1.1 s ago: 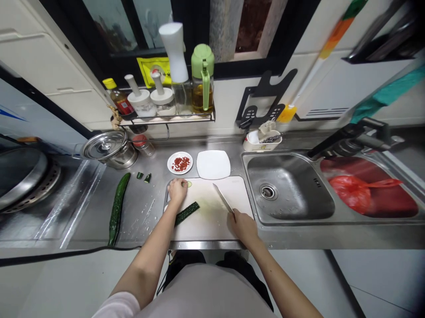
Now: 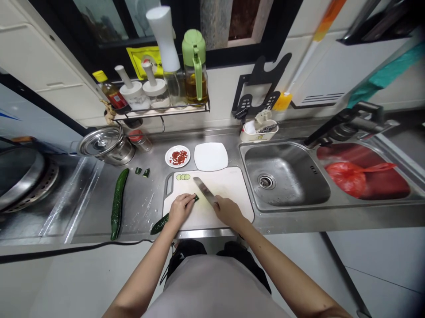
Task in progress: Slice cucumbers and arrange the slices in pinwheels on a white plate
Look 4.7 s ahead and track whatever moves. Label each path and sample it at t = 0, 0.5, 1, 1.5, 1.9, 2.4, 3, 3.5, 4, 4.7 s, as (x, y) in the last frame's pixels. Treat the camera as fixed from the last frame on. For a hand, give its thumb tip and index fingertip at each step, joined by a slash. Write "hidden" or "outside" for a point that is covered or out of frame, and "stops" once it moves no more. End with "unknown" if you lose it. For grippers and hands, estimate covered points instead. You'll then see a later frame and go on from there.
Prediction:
kitchen knife with black handle: (209, 195) (203, 201) (207, 204) (206, 203) (203, 201) (200, 198) (199, 197) (213, 194) (214, 197) (218, 200)
cut cucumber: (175, 215) (175, 216) (175, 215) (175, 215) (175, 215) (175, 215) (174, 215) (173, 217) (177, 218) (187, 226)
left hand: (193, 200)/(196, 196) (194, 202)/(197, 197) (194, 202)/(198, 197) (194, 201)/(198, 197) (194, 201)/(198, 197) (194, 201)/(197, 196) (194, 201)/(197, 196) (192, 201)/(194, 196) (178, 186)/(180, 182) (197, 220)/(196, 214)
right hand: (216, 203)/(216, 203) (211, 207)/(211, 206) (215, 213)/(214, 212) (214, 212)/(214, 213) (211, 209)/(210, 210) (207, 205)/(206, 207) (207, 204)/(207, 206) (223, 199)/(220, 196) (226, 199)/(219, 189) (226, 203)/(222, 194)

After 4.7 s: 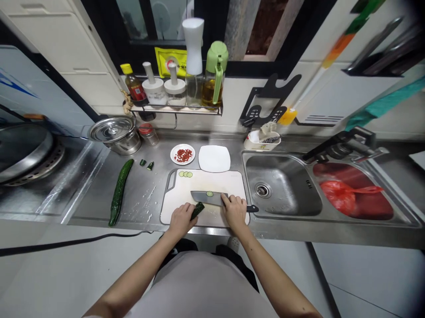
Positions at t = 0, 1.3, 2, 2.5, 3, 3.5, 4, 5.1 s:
kitchen knife with black handle: (218, 200) (222, 199) (218, 200) (220, 199) (220, 197) (221, 198) (221, 192) (206, 196)
cut cucumber: (186, 221) (176, 204) stops
cucumber slice: (209, 193) (215, 192) (207, 193) (193, 176) stops
left hand: (195, 217)/(195, 210) (192, 197)/(190, 188) (205, 191)/(206, 191) (191, 176)/(191, 175) (190, 174)/(192, 172) (191, 173)/(191, 175) (182, 180)/(182, 178) (197, 197)/(200, 192)
right hand: (225, 204)/(222, 195) (230, 203)/(227, 194) (223, 202)/(219, 194) (228, 203)/(224, 193) (228, 202)/(225, 193) (229, 202)/(226, 193) (230, 199)/(227, 191) (212, 203)/(212, 204)

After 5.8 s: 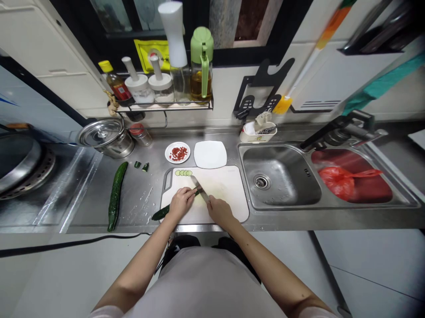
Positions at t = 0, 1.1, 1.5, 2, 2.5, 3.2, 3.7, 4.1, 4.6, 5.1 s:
kitchen knife with black handle: (203, 193) (206, 199) (205, 197) (202, 196) (202, 194) (212, 191) (218, 196) (217, 196) (221, 196) (221, 195)
cucumber slice: hidden hidden hidden hidden hidden (202, 183) (202, 190) (194, 179) (192, 172) (193, 172)
left hand: (194, 195)/(197, 190) (194, 194)/(197, 190) (194, 194)/(197, 190) (194, 194)/(198, 190) (194, 194)/(197, 190) (179, 182)/(182, 179) (201, 191)/(203, 188) (193, 179)/(192, 178) (189, 172)/(192, 171) (191, 172)/(192, 172)
right hand: (209, 202)/(209, 201) (214, 208)/(213, 208) (211, 205)/(210, 205) (208, 202)/(207, 203) (209, 203)/(208, 202) (221, 198)/(218, 189) (226, 200)/(221, 191) (228, 202)/(223, 191) (231, 202)/(227, 192) (230, 202)/(227, 192)

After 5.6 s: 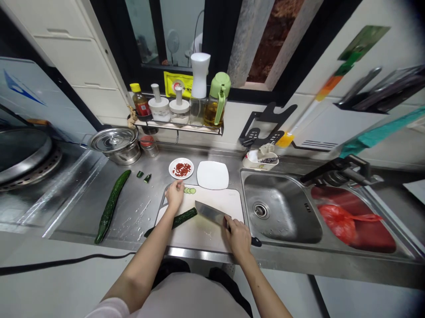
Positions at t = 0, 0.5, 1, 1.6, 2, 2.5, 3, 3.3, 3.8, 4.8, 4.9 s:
kitchen knife with black handle: (219, 217) (210, 207) (202, 213) (201, 215) (204, 221) (204, 223) (202, 220) (200, 218) (199, 216) (212, 214) (213, 213)
left hand: (182, 184)/(183, 181) (187, 209)/(189, 208) (192, 214)/(195, 210) (192, 215)/(195, 211) (192, 214)/(195, 211) (192, 213)/(195, 211) (192, 214)/(195, 211) (192, 214)/(195, 211) (192, 214)/(196, 211) (179, 199)/(182, 196) (184, 199)/(187, 196)
right hand: (228, 227)/(226, 216) (214, 218)/(214, 218) (206, 219)/(205, 219) (206, 224)/(206, 224) (210, 231)/(209, 232) (211, 234)/(210, 234) (208, 230)/(207, 230) (207, 228)/(205, 228) (204, 225)/(203, 225) (223, 219)/(217, 208) (224, 220)/(218, 207)

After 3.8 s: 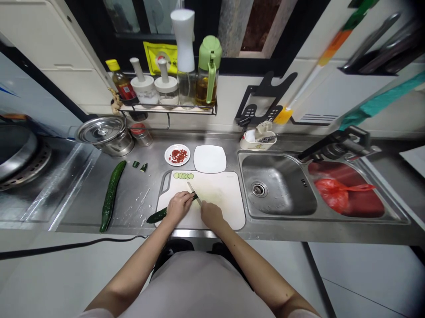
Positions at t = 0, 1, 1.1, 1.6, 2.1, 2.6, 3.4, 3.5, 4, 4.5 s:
kitchen knife with black handle: (199, 200) (212, 196) (212, 195) (213, 202) (218, 200) (221, 199) (215, 192) (214, 193) (204, 195) (200, 197)
cucumber slice: hidden (200, 190) (200, 190) (201, 196) (190, 183) (193, 176) stops
left hand: (191, 198)/(195, 195) (178, 185)/(180, 182) (182, 184)/(185, 181) (201, 196)/(202, 194) (188, 182)/(188, 182) (192, 175)/(192, 176) (186, 174)/(186, 173) (184, 178)/(184, 176) (189, 202)/(192, 194) (189, 202)/(191, 195)
right hand: (204, 207)/(203, 207) (222, 200)/(216, 190) (223, 201)/(217, 189) (222, 205)/(216, 195) (227, 205)/(224, 195) (230, 206)/(227, 196) (224, 199)/(219, 194) (221, 199)/(217, 194) (208, 201)/(208, 205) (205, 206)/(205, 206)

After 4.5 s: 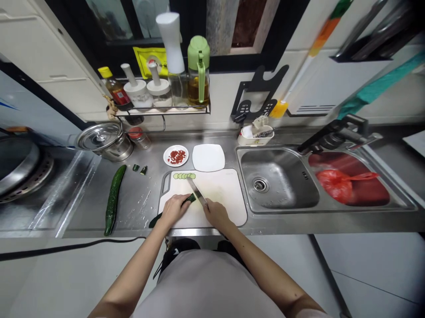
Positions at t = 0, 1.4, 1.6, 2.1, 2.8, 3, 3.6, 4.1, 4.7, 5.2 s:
kitchen knife with black handle: (200, 196) (202, 205) (202, 205) (199, 200) (197, 198) (196, 198) (208, 198) (210, 199) (213, 202) (217, 200)
cucumber slice: hidden hidden hidden hidden hidden hidden (200, 192) (200, 195) (205, 197) (197, 179)
left hand: (189, 202)/(191, 194) (188, 201)/(193, 196) (188, 201)/(193, 195) (188, 200)/(193, 195) (188, 201)/(193, 195) (188, 201)/(193, 195) (181, 197)/(184, 191) (188, 190)/(189, 185) (202, 196)/(205, 194) (195, 180)/(196, 177)
right hand: (206, 205)/(206, 205) (210, 217)/(208, 215) (209, 216)/(207, 213) (205, 211)/(204, 210) (203, 208)/(200, 207) (203, 207)/(201, 207) (217, 203)/(212, 196) (220, 204)/(213, 193) (223, 205)/(216, 196) (225, 205)/(220, 196)

